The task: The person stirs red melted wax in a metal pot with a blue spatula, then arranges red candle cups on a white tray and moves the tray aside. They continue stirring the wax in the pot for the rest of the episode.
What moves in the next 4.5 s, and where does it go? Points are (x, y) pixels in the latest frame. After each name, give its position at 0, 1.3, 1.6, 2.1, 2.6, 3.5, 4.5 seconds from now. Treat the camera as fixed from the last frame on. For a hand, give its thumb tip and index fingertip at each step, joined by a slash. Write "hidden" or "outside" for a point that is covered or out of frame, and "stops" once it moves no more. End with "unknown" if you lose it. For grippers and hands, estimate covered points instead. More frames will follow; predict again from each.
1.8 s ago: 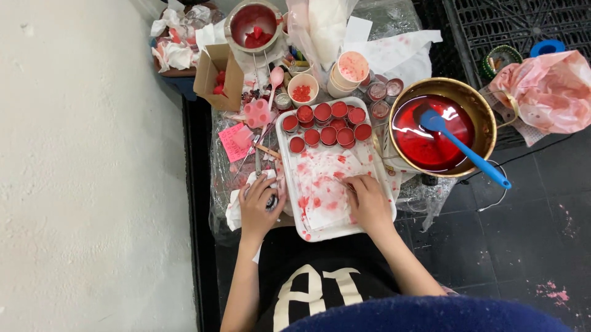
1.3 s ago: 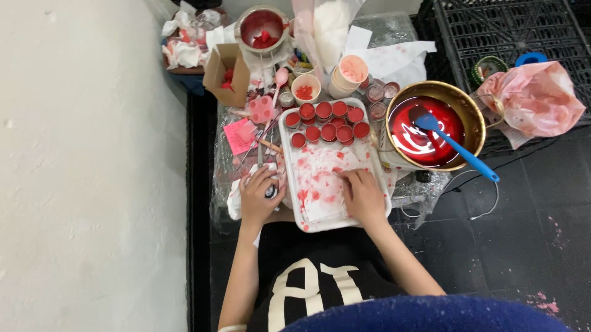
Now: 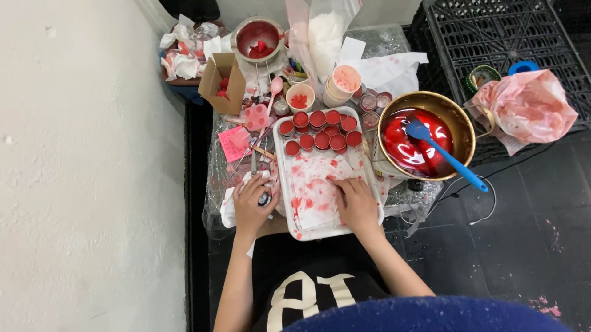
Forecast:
blue spatula: (442, 152) (442, 152) (442, 152) (442, 152) (442, 152) (442, 152) (454, 137)
left hand: (275, 194)/(268, 195) (307, 159)/(308, 150) (253, 147)/(249, 141) (298, 157)/(295, 141) (301, 145)/(295, 131) (307, 161)/(311, 149) (372, 161)/(373, 144)
right hand: (338, 194)/(336, 182) (313, 167)/(313, 156) (327, 160)/(321, 138) (333, 148)/(322, 132) (333, 149)/(321, 124) (332, 157)/(331, 125) (492, 159)/(493, 158)

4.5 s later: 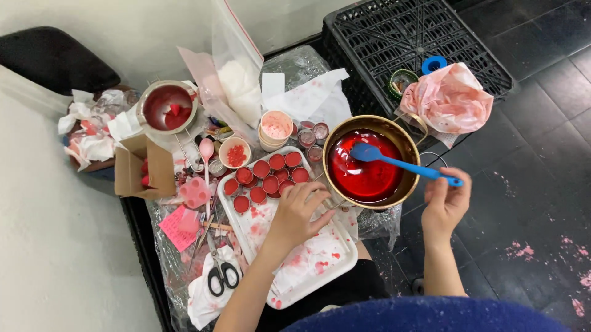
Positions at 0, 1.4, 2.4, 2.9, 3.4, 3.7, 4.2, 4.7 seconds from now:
blue spatula: (402, 164) (418, 170) (418, 177) (410, 184) (415, 181) (418, 179) (405, 179) (416, 181)
left hand: (332, 213)/(326, 196) (330, 205)/(327, 184) stops
right hand: (442, 177)/(442, 175) (446, 173)/(433, 182) (455, 177)/(435, 188) (442, 182)/(425, 194) (449, 177)/(430, 188) (462, 175)/(437, 186) (435, 177)/(420, 188) (472, 172)/(437, 190)

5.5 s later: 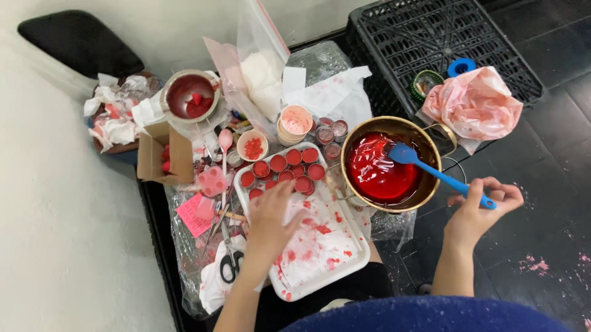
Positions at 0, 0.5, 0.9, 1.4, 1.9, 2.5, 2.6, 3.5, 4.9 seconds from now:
blue spatula: (439, 174) (420, 176) stops
white tray: (301, 220) (301, 220) (303, 224) (299, 228) (284, 231) (277, 195) (294, 178) (371, 30) (334, 81)
left hand: (305, 213)/(291, 182) (267, 226)/(247, 213) (260, 223)/(248, 219) (248, 224)/(241, 218) (233, 235)/(228, 227) (213, 184)/(207, 173) (227, 167)/(223, 155) (315, 113)/(312, 92) (303, 136)/(315, 111)
right hand: (474, 183)/(499, 188) (449, 194)/(477, 201) (385, 207)/(393, 204) (365, 212)/(370, 211) (335, 222)/(346, 219) (327, 152)/(320, 146) (345, 135)/(334, 133) (419, 9)/(413, 7) (360, 52)/(359, 53)

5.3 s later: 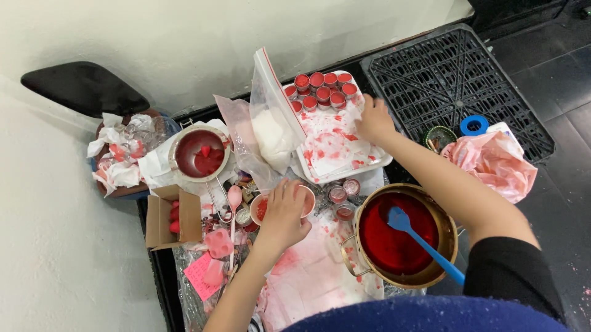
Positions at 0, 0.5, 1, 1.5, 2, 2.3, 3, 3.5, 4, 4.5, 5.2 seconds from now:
left hand: (305, 220)/(306, 192) (305, 185)/(306, 181) (315, 189)/(320, 182) (315, 188)/(315, 182) (331, 194)/(331, 179) (332, 192)/(330, 182) (319, 180)/(318, 180) (322, 189)/(316, 180) (321, 181)/(312, 179) (324, 188)/(313, 186) (311, 187)/(313, 184)
right hand: (356, 123)/(368, 94) (342, 192)/(331, 179) (356, 177)/(345, 174) (347, 185)/(336, 181) (354, 174)/(344, 171) (351, 180)/(343, 179) (355, 185)/(348, 183) (358, 184)/(350, 182) (364, 185)/(352, 181) (369, 186)/(358, 180) (364, 187)/(353, 183)

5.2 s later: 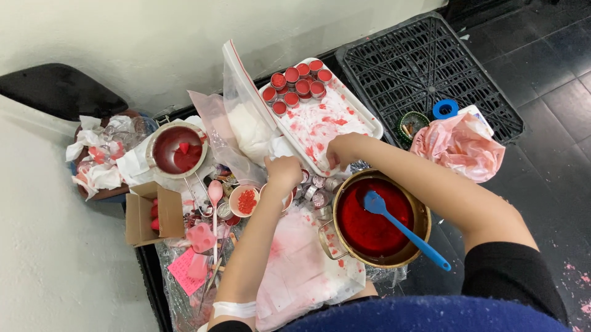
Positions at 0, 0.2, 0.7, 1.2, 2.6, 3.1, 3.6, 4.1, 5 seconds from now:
white tray: (319, 116) (320, 117) (321, 118) (321, 116) (323, 115) (324, 116) (370, 73) (399, 87) (404, 42)
left hand: (295, 175)/(297, 172) (298, 175)/(293, 173) (326, 177)/(348, 175) (329, 188)/(343, 172) (295, 141)/(277, 136) (300, 142)/(293, 124) (331, 99)/(314, 89) (316, 76)/(322, 72) (339, 85)/(332, 83)
right hand: (346, 171)/(335, 169) (346, 171)/(332, 165) (354, 149)/(339, 152) (355, 152)/(343, 157) (366, 116)/(377, 101) (363, 111)/(376, 110) (414, 73)/(427, 77) (433, 79)/(441, 80) (434, 47)/(445, 35)

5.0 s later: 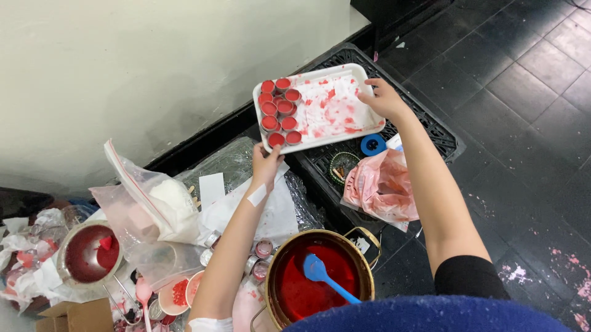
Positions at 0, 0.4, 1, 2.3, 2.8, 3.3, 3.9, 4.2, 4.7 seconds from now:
blue spatula: (340, 290) (340, 290) (340, 290) outside outside outside outside outside outside
white tray: (319, 108) (340, 127) stops
gold metal pot: (319, 283) (319, 283) (319, 283) (319, 283) (319, 283) (340, 291) (346, 296) (341, 304) outside
left hand: (277, 145)/(270, 143) (279, 156)/(273, 153) (272, 328)/(268, 300) outside/(263, 307) (279, 325)/(271, 296) (281, 316)/(281, 299) (283, 311)/(286, 300) (278, 321)/(283, 309) outside
right hand: (358, 96)/(367, 81) (365, 150)/(369, 144) (381, 312)/(386, 290) (417, 331)/outside outside (444, 328)/outside outside outside outside

